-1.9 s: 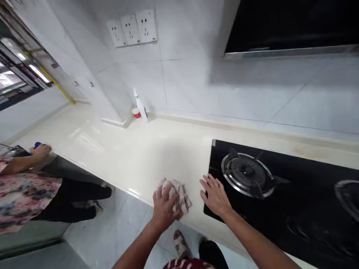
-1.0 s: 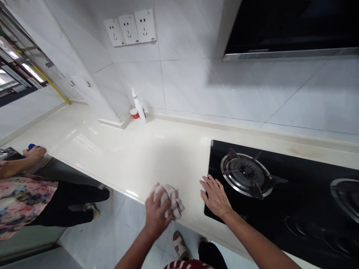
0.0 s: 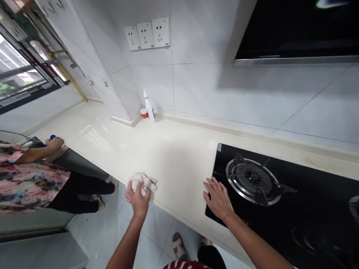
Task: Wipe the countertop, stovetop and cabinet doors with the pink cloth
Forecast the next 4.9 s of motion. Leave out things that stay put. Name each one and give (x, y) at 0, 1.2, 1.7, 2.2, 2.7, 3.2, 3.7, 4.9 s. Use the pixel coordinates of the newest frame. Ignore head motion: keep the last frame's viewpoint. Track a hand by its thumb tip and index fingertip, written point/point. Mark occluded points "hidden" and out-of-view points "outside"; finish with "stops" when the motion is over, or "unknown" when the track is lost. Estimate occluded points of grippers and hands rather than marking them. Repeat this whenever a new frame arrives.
pink cloth: (142, 183) (139, 190) (176, 216) (143, 192) (179, 217) (195, 227) (138, 190) (142, 192)
left hand: (147, 189)/(143, 184) (143, 191)/(135, 190) (181, 222)/(170, 215) (149, 194)/(139, 193) (186, 222)/(174, 219) (199, 232)/(187, 228) (145, 191)/(136, 193) (148, 192)/(141, 191)

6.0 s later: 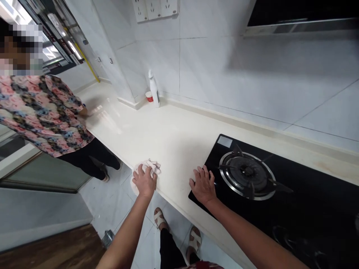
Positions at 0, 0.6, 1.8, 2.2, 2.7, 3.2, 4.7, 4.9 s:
pink cloth: (146, 174) (170, 180) (164, 172) (156, 150) (177, 153) (190, 168) (175, 197) (203, 215)
left hand: (153, 173)/(150, 168) (189, 189)/(188, 178) (144, 157)/(143, 153) (143, 158)/(143, 153) (146, 159)/(146, 155) (146, 157)/(146, 154) (161, 160)/(159, 154) (162, 160)/(160, 154)
right hand: (192, 178)/(194, 171) (194, 177)/(193, 173) (161, 179)/(164, 168) (155, 152)/(155, 145) (172, 159)/(176, 151) (190, 172)/(193, 166) (168, 207)/(172, 196) (201, 233)/(205, 221)

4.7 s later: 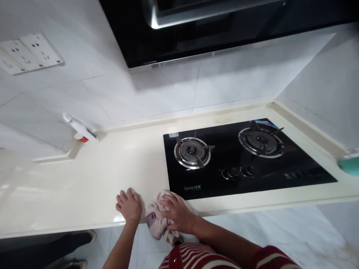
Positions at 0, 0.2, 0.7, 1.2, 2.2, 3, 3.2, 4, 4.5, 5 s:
pink cloth: (165, 215) (191, 208) (213, 196) (170, 188) (252, 196) (200, 213) (228, 211) (156, 218) (170, 219) (155, 220)
left hand: (133, 193)/(128, 189) (134, 193)/(129, 189) (133, 197)/(128, 192) (132, 197)/(128, 192) (132, 196)/(128, 192) (131, 196)/(127, 192) (131, 196)/(127, 192) (133, 200)/(129, 194) (134, 202)/(131, 195) (133, 204)/(131, 196)
right hand: (165, 231)/(162, 217) (198, 224)/(195, 212) (216, 199)/(215, 194) (166, 203)/(162, 189) (245, 199)/(245, 193) (196, 224)/(192, 222) (223, 227)/(216, 219) (149, 239)/(143, 228) (169, 234)/(166, 223) (153, 234)/(148, 222)

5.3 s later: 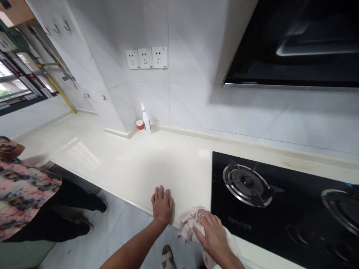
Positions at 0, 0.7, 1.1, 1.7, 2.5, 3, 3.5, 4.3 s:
pink cloth: (201, 232) (190, 221) (223, 212) (190, 218) (181, 210) (184, 212) (196, 198) (174, 199)
left hand: (169, 199)/(168, 190) (166, 200)/(168, 192) (165, 199)/(168, 192) (169, 198)/(172, 194) (174, 208)/(176, 199) (169, 201)/(171, 196) (172, 205)/(173, 197) (172, 204)/(172, 195)
right hand: (197, 227)/(196, 220) (181, 224)/(179, 215) (219, 208)/(220, 202) (180, 218)/(180, 210) (171, 213)/(169, 201) (189, 214)/(186, 202) (190, 200)/(194, 190) (174, 196)/(170, 192)

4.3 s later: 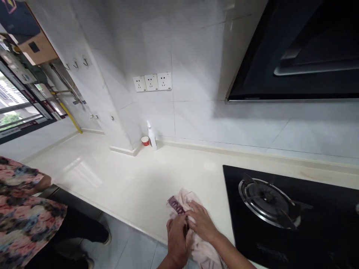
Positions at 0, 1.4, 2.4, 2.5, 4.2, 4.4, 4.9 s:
pink cloth: (191, 223) (170, 228) (213, 249) (221, 253) outside outside (290, 252)
left hand: (190, 230)/(188, 218) (176, 228)/(178, 223) (213, 240)/(213, 234) (213, 237)/(216, 232) (210, 234)/(213, 229) stops
right hand: (190, 220)/(185, 215) (165, 241)/(158, 224) unknown

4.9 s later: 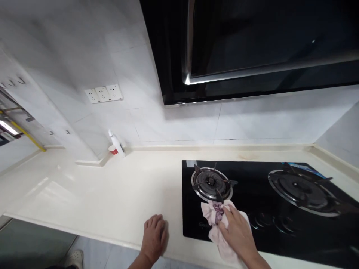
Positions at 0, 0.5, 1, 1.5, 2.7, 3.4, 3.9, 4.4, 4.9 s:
pink cloth: (223, 226) (202, 222) (184, 220) (233, 233) (172, 220) (134, 206) (153, 231) (111, 234) (158, 237)
left hand: (163, 228)/(166, 223) (163, 229)/(166, 223) (163, 228)/(166, 223) (163, 229)/(166, 222) (192, 243)/(186, 221) (147, 215)/(147, 206) (160, 254)/(159, 240) (136, 245)/(135, 233) outside/(163, 242)
right hand: (220, 221)/(222, 209) (197, 223)/(196, 213) (183, 225)/(180, 216) (229, 240)/(227, 228) (199, 226)/(194, 214) (200, 226)/(195, 214) stops

